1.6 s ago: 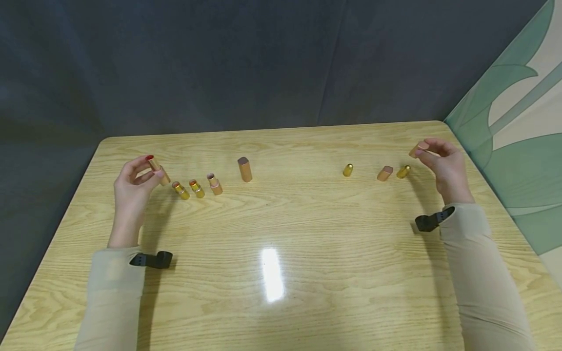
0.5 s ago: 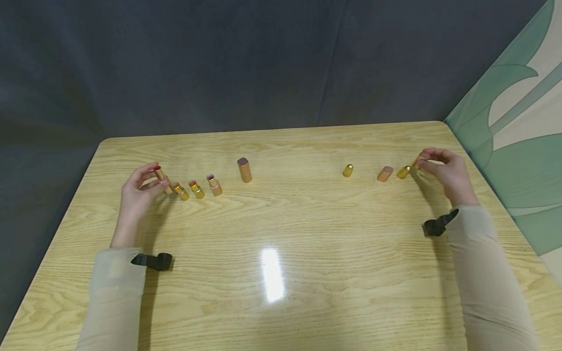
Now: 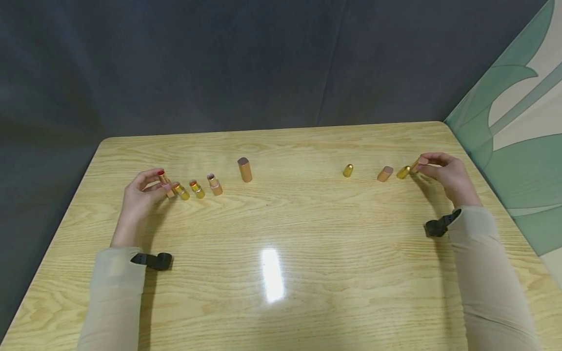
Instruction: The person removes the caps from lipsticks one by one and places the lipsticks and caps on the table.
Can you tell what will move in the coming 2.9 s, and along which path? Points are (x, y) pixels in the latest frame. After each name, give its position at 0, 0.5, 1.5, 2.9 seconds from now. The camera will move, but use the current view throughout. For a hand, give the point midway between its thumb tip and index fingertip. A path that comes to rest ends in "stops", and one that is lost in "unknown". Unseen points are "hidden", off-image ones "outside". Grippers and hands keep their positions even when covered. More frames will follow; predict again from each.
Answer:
left hand: (173, 178) (176, 181) (176, 184) (157, 159)

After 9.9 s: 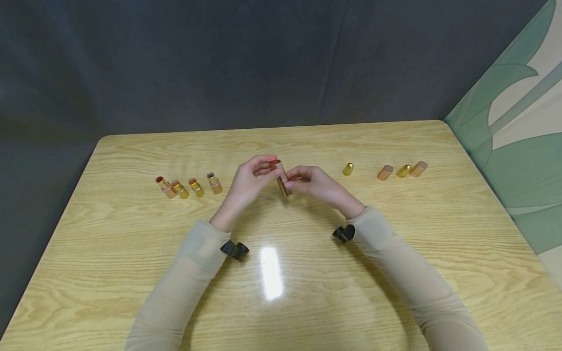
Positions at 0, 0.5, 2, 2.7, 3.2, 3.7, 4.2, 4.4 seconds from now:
rose-gold lipstick body: (286, 188) (288, 185) (290, 183) (291, 185) (292, 186) (294, 182) (298, 178) (299, 176)
rose-gold lipstick cap: (279, 170) (282, 167) (283, 162) (282, 161) (281, 160) (274, 158) (269, 158) (267, 159)
left hand: (285, 164) (287, 163) (293, 165) (292, 164) (291, 163) (284, 159) (277, 155) (275, 155)
right hand: (290, 181) (291, 179) (293, 175) (294, 178) (296, 183) (299, 183) (305, 179) (305, 175)

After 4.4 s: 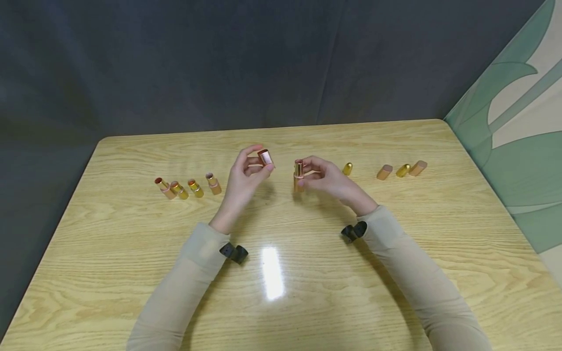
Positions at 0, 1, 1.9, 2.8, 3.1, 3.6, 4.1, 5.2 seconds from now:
rose-gold lipstick body: (298, 176) (310, 170) (326, 164) (336, 165) (335, 168) (333, 173) stops
rose-gold lipstick cap: (265, 159) (259, 165) (256, 170) (256, 174) (256, 176) (256, 179) stops
left hand: (273, 155) (268, 163) (263, 164) (264, 169) (265, 172) (265, 175) (265, 176) (264, 180)
right hand: (304, 175) (316, 166) (330, 156) (343, 155) (343, 157) (341, 162) (340, 164) (340, 168)

